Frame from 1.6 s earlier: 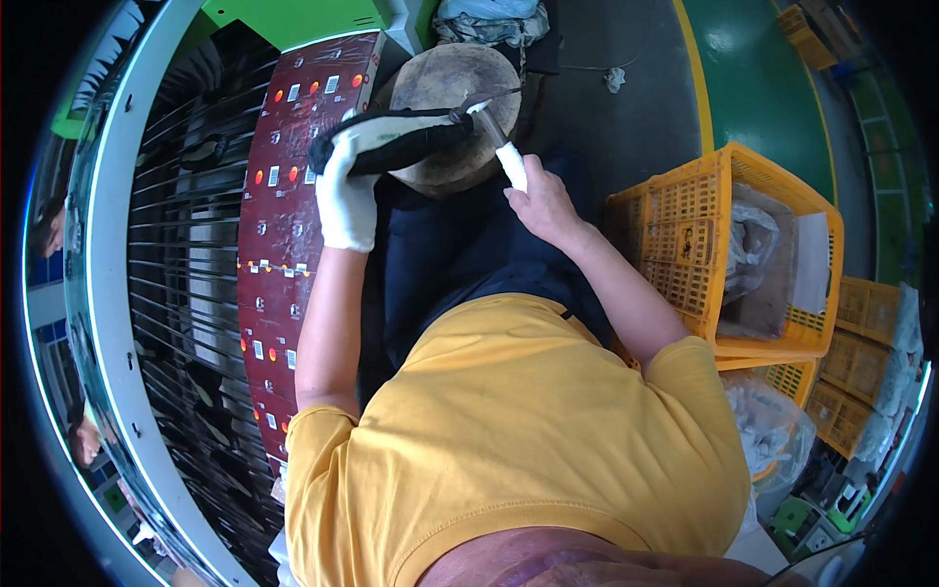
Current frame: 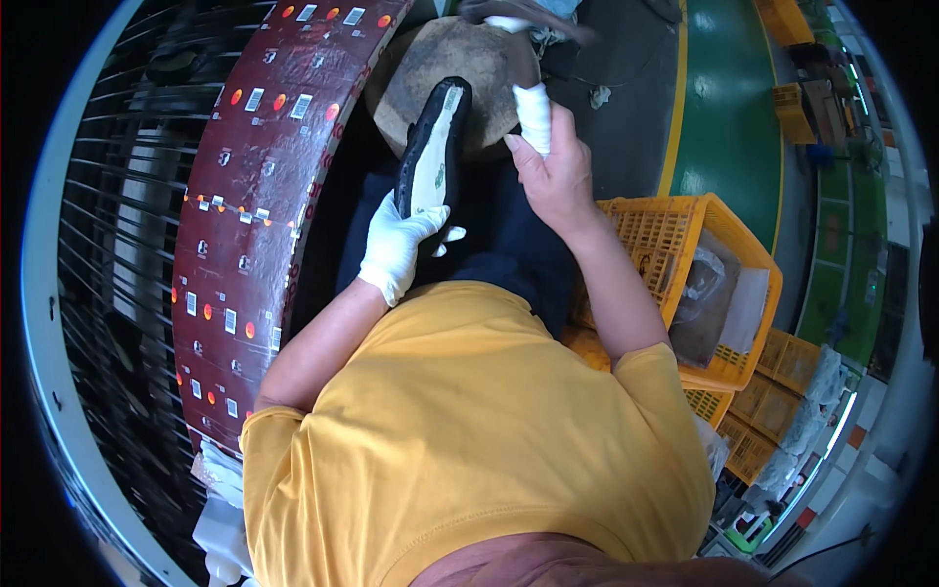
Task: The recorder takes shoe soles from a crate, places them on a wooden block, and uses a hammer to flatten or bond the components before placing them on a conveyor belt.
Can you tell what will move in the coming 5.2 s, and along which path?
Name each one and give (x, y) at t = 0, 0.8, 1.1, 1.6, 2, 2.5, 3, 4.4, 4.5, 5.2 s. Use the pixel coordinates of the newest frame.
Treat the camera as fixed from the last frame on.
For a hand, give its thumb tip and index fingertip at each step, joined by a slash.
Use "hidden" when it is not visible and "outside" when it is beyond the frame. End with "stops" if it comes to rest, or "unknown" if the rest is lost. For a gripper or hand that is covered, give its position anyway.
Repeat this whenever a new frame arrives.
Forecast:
hammer with white-wrapped handle: (530, 85) (536, 82) (555, 77) (635, 74) (513, 135) (595, 103) (521, 157) (505, 115) stops
black shoe with white insole: (433, 154) (447, 149) (449, 151) (457, 152) (453, 145) (456, 150) (459, 156) (109, 256) (112, 252) (114, 262)
left hand: (447, 210)/(434, 193) (458, 209)/(455, 191) (460, 207)/(459, 190) (467, 212)/(464, 193) (465, 196)/(461, 181) (467, 206)/(461, 190) (470, 214)/(461, 198) (127, 244)/(131, 234) (127, 248)/(130, 238) (161, 147)/(154, 145)
right hand: (509, 142)/(530, 119) (518, 140)/(540, 122) (538, 127)/(554, 107) (575, 99)/(603, 88) (522, 178)/(531, 155) (565, 155)/(577, 135) (522, 211)/(536, 183) (499, 150)/(510, 146) stops

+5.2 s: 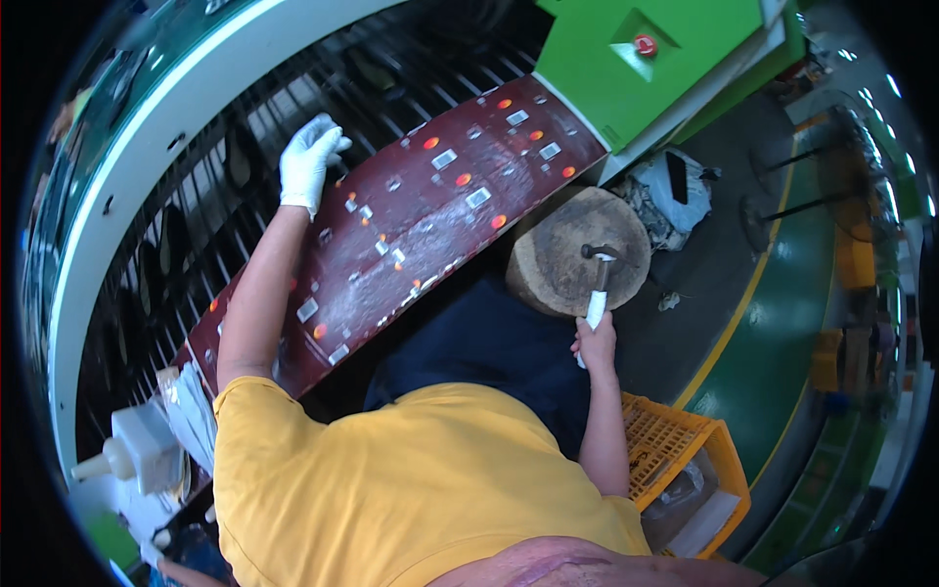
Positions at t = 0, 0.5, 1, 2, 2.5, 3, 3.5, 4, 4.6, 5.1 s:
hammer with white-wrapped handle: (599, 292) (574, 276) (586, 280) (734, 286) (694, 281) (686, 272) (687, 267) (593, 320) (584, 320) (614, 298)
black shoe with white insole: (374, 70) (352, 75) (467, 152) (611, 258) (608, 255) (613, 252) (618, 243) (542, 306) (515, 334) (516, 335)
left hand: (337, 129)/(328, 119) (373, 75)/(382, 72) (428, 191)/(438, 174) (630, 242)/(642, 218) (630, 240)/(635, 219) (642, 241)/(642, 221) (625, 249)/(631, 209) (552, 290)/(557, 281) (530, 314)/(531, 317) (528, 317)/(530, 319)
right hand: (578, 318)/(589, 320) (561, 308)/(577, 306) (565, 304)/(572, 306) (701, 310)/(703, 310) (675, 317)/(695, 287) (679, 299)/(713, 261) (666, 300)/(689, 279) (581, 343)/(601, 326) (596, 332)/(617, 320) (593, 330)/(609, 311)

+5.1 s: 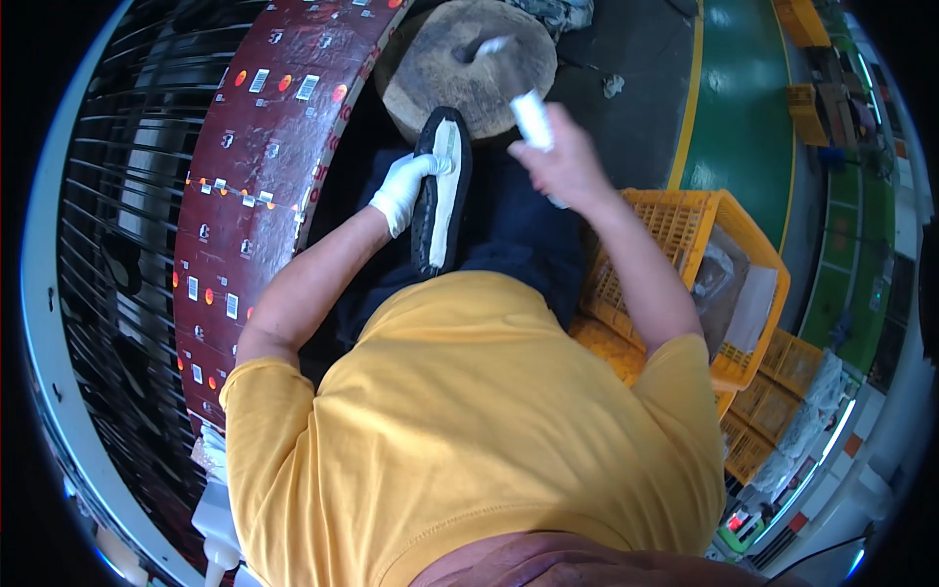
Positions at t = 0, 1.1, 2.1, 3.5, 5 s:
hammer with white-wrapped handle: (525, 100) (537, 114) (524, 117) (554, 63) (543, 62)
black shoe with white insole: (440, 191) (444, 194) (435, 188) (454, 100) (448, 105)
left hand: (446, 165)/(453, 166) (457, 162)/(456, 160) (445, 154)/(445, 151) (433, 143)/(438, 136) (442, 150)/(451, 136)
right hand: (516, 146)/(529, 117) (536, 161)/(546, 143) (528, 159)/(545, 143) (542, 104)/(564, 89) (538, 107)/(559, 95)

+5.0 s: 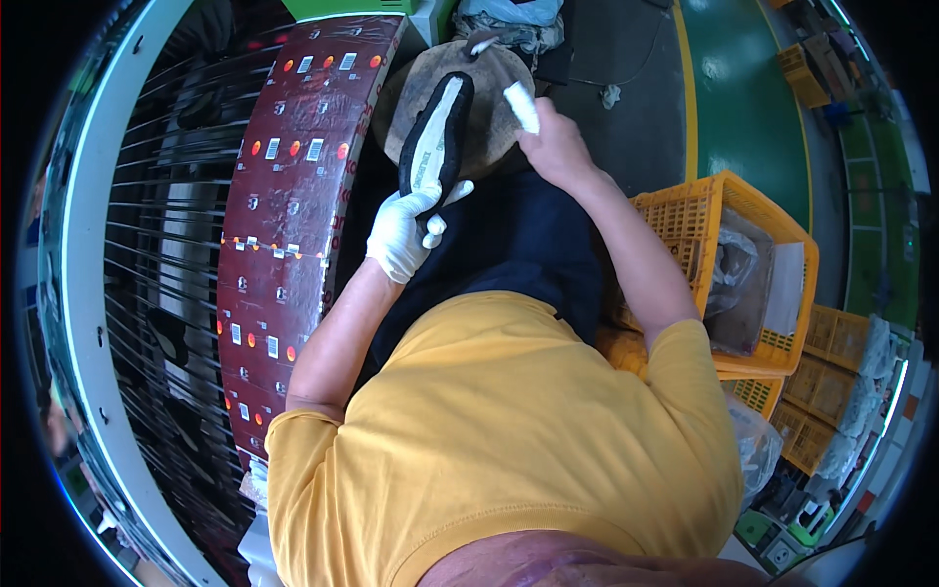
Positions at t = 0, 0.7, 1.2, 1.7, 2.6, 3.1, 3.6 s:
hammer with white-wrapped handle: (514, 90) (516, 112) (552, 73) (634, 88) (525, 134) (532, 125) (528, 122)
black shoe with white insole: (436, 147) (435, 150) (433, 148) (436, 145) (432, 140) (416, 151) (182, 225)
left hand: (437, 187)/(445, 174) (437, 185)/(444, 174) (436, 187)/(442, 177) (438, 184)/(444, 173) (436, 175)/(444, 166) (415, 185)/(431, 175) (193, 235)/(199, 219)
right hand: (519, 132)/(536, 116) (515, 148)/(530, 128) (528, 131)/(549, 122) (558, 122)/(576, 107) (516, 182)/(533, 171) (524, 162)/(535, 157) (523, 158)/(535, 153)

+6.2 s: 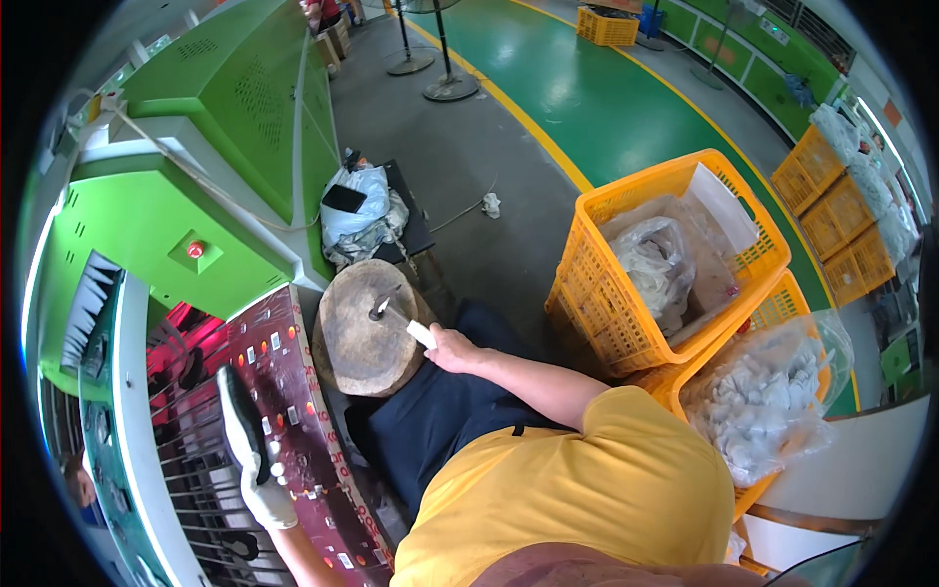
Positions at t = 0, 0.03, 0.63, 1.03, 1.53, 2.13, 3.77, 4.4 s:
hammer with white-wrapped handle: (411, 326) (410, 326) (419, 344) (422, 345) (425, 344) (425, 344) (317, 286) (347, 267)
black shoe with white insole: (244, 426) (247, 423) (321, 361) (324, 352) (322, 355) (324, 349) (328, 324) (328, 328)
left hand: (246, 460)/(250, 448) (250, 459)/(255, 447) (283, 377)/(279, 360) (299, 346)/(282, 322) (299, 352)/(283, 329) (302, 343)/(288, 320) (323, 295)/(310, 284) (310, 311)/(305, 301)
right hand: (426, 353)/(434, 337) (426, 353)/(434, 337) (437, 370)/(443, 354) (438, 372)/(445, 355) (441, 373)/(448, 356) (439, 373)/(447, 357) (356, 313)/(349, 279) (377, 307)/(385, 281)

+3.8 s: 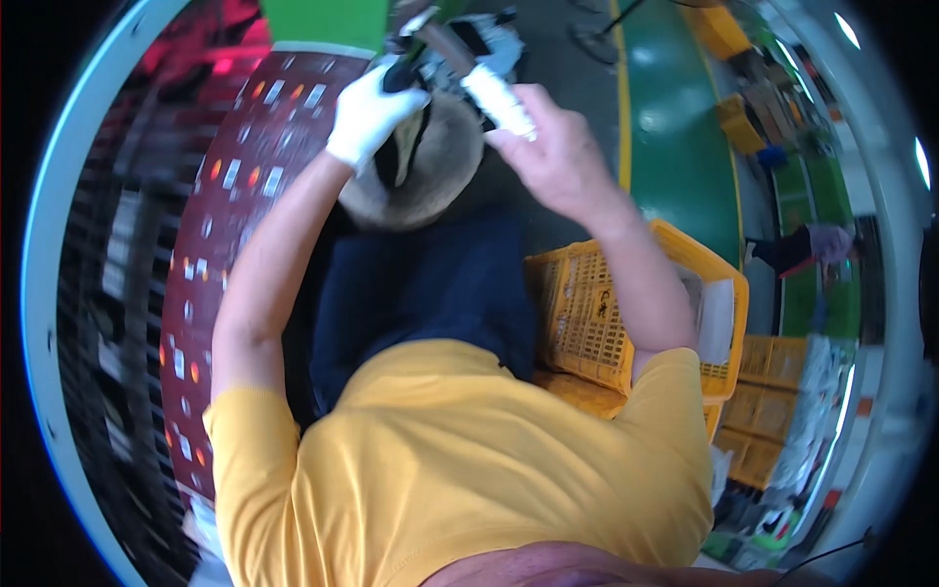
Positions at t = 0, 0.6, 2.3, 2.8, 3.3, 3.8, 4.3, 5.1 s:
hammer with white-wrapped handle: (475, 79) (486, 91) (491, 141) (454, 153) (457, 131) (446, 130) (507, 78) (481, 156)
black shoe with white insole: (402, 120) (392, 124) (392, 176) (393, 180) (402, 184) (393, 187) (392, 184) (398, 181)
left hand: (427, 91)/(417, 72) (391, 94)/(394, 82) (385, 208)/(391, 201) (398, 206)/(407, 200) (419, 221)/(420, 215) (409, 222)/(411, 217) (407, 214)/(409, 210) (411, 213)/(415, 212)
right hand: (490, 137)/(511, 105) (477, 147)/(504, 134) (479, 182)/(496, 171) (459, 196)/(470, 179) (464, 170)/(476, 151) (459, 174)/(470, 147) (483, 130)/(502, 117) (469, 196)/(487, 182)

